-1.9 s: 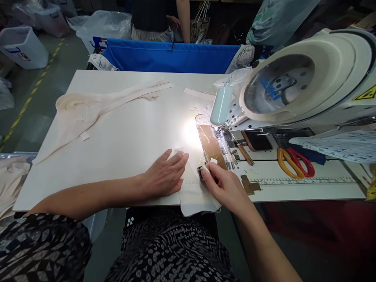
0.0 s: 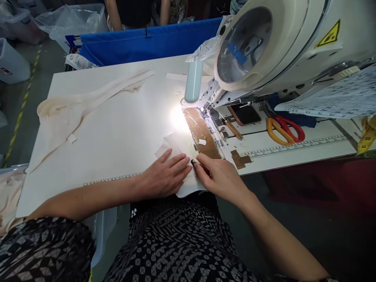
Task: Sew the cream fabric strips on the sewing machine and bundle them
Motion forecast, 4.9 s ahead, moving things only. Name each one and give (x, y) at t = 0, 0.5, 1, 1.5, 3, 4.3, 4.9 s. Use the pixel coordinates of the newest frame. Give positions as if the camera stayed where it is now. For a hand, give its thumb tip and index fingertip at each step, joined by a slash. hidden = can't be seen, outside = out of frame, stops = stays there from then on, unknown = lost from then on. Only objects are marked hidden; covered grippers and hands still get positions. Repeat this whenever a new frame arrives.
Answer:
cream fabric piece: (183, 151) (184, 151) (181, 153) (176, 143) (176, 145) (178, 143) (180, 145)
small black and white hand tool: (195, 163) (202, 171) (194, 144) (185, 144) (188, 149) (193, 156) (197, 158)
left hand: (183, 181)/(190, 167) (186, 190)/(190, 168) (171, 162)/(175, 147) (173, 162)/(177, 148) (170, 165)/(180, 151) (172, 166)/(183, 155) (173, 166)/(185, 158)
right hand: (196, 164)/(202, 171) (203, 173)/(209, 180) (194, 145)/(200, 153) (185, 146)/(183, 141) (188, 150)/(185, 148) (192, 157)/(189, 159) (195, 160)/(193, 159)

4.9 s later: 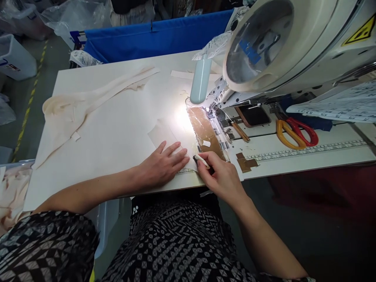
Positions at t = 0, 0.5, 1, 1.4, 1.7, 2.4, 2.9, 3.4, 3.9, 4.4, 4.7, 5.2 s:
cream fabric piece: (184, 146) (185, 146) (181, 141) (179, 139) (178, 140) (180, 140) (181, 141) (179, 141) (182, 141) (182, 142) (183, 142) (179, 135)
small black and white hand tool: (200, 160) (211, 173) (200, 155) (196, 157) (195, 158) (209, 169) (201, 163) (199, 161) (205, 168) (206, 173) (215, 173) (201, 160)
left hand: (176, 167)/(188, 159) (177, 168)/(189, 162) (175, 163)/(182, 152) (175, 168)/(186, 157) (177, 171)/(186, 159) (177, 174)/(188, 161) (178, 178)/(193, 165) (178, 178)/(193, 164) (177, 178)/(193, 166) (177, 179)/(194, 168) (176, 174)/(192, 163) (181, 169)/(190, 157)
right hand: (198, 162)/(197, 160) (209, 172)/(210, 177) (197, 157)/(196, 154) (195, 158)/(193, 156) (195, 159)/(192, 157) (208, 169)/(206, 171) (200, 163)/(198, 162) (196, 161)/(196, 164) (204, 168)/(202, 169) (207, 175)/(203, 177) (214, 174)/(211, 176) (200, 161)/(198, 159)

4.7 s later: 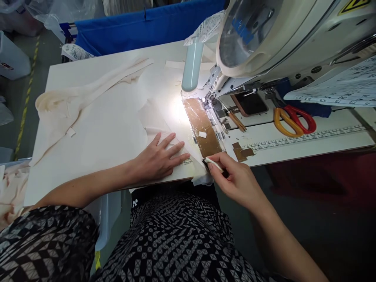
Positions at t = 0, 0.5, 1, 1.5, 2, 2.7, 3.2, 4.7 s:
cream fabric piece: (179, 134) (174, 127) (175, 128) (177, 128) (178, 128) (175, 123) stops
small black and white hand tool: (211, 163) (197, 150) (196, 151) (204, 156) (206, 163) (200, 149) (204, 159) (193, 145)
left hand: (172, 166)/(188, 154) (177, 160)/(186, 148) (177, 164)/(187, 152) (180, 168)/(191, 156) (181, 169)/(192, 158) (179, 164)/(189, 153) (180, 164)/(189, 153) (178, 159)/(184, 147)
right hand: (209, 164)/(207, 166) (196, 151)/(194, 150) (193, 152)/(191, 153) (204, 157)/(203, 158) (205, 164)/(203, 167) (198, 151)/(197, 151) (202, 159)/(201, 162) (191, 145)/(189, 144)

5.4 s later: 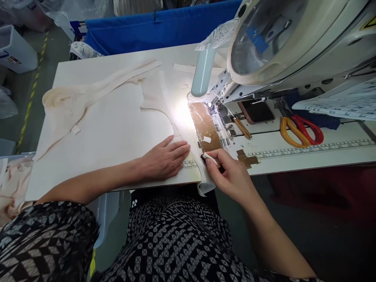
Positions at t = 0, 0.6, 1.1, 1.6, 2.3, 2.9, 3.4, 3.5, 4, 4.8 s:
small black and white hand tool: (209, 158) (210, 167) (199, 151) (199, 153) (208, 162) (210, 165) (203, 153) (204, 153) (207, 161) (205, 156)
left hand: (182, 165)/(189, 154) (182, 170)/(195, 160) (181, 161)/(190, 150) (182, 165)/(191, 154) (185, 173)/(196, 161) (183, 163)/(191, 153) (184, 166)/(192, 155) (183, 166)/(192, 155) stops
right hand: (207, 160)/(205, 160) (208, 168)/(207, 171) (197, 153)/(196, 153) (198, 154)/(197, 156) (207, 164)/(205, 164) (210, 165)/(208, 167) (202, 154)/(201, 153) (202, 154)/(200, 153) (206, 161)/(205, 165) (204, 159)/(201, 155)

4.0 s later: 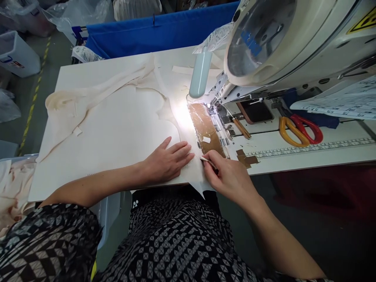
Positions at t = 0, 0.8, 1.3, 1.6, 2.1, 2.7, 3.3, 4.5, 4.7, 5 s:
small black and white hand tool: (207, 161) (204, 156) (204, 157) (208, 165) (208, 159) (215, 158) (209, 164) (201, 152) (200, 152) (205, 160)
left hand: (180, 166)/(192, 155) (182, 167)/(194, 157) (181, 168)/(194, 158) (181, 167)/(193, 158) (181, 169)/(195, 161) (181, 169)/(195, 161) (185, 175)/(198, 164) (179, 165)/(190, 153) stops
right hand: (206, 161)/(205, 165) (203, 159)/(200, 156) (203, 159)/(200, 157) (209, 167)/(207, 171) (208, 161)/(205, 160) (212, 160)/(211, 162) (208, 165)/(206, 164) (200, 154)/(198, 152) (199, 153)/(197, 152) (204, 161)/(204, 163)

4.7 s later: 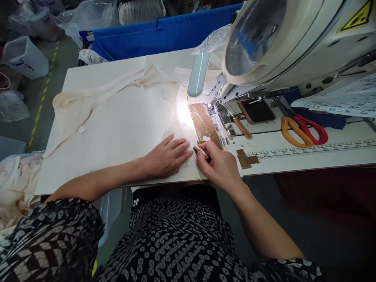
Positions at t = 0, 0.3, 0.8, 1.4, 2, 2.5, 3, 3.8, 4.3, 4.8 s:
small black and white hand tool: (200, 150) (204, 158) (200, 150) (208, 154) (205, 158) (217, 167) (209, 165) (214, 170) (219, 177) (216, 172)
left hand: (180, 163)/(190, 152) (180, 163)/(191, 153) (180, 162)/(191, 153) (181, 168)/(194, 157) (182, 169)/(195, 159) (182, 170)/(195, 159) (186, 175)/(199, 165) stops
right hand: (198, 152)/(197, 151) (203, 159)/(203, 162) (198, 151)/(198, 152) (208, 157)/(207, 158) (204, 159)/(201, 158) (217, 167)/(216, 170) (208, 165)/(206, 167) (213, 172)/(212, 173) (220, 179)/(221, 184) (215, 174)/(214, 176)

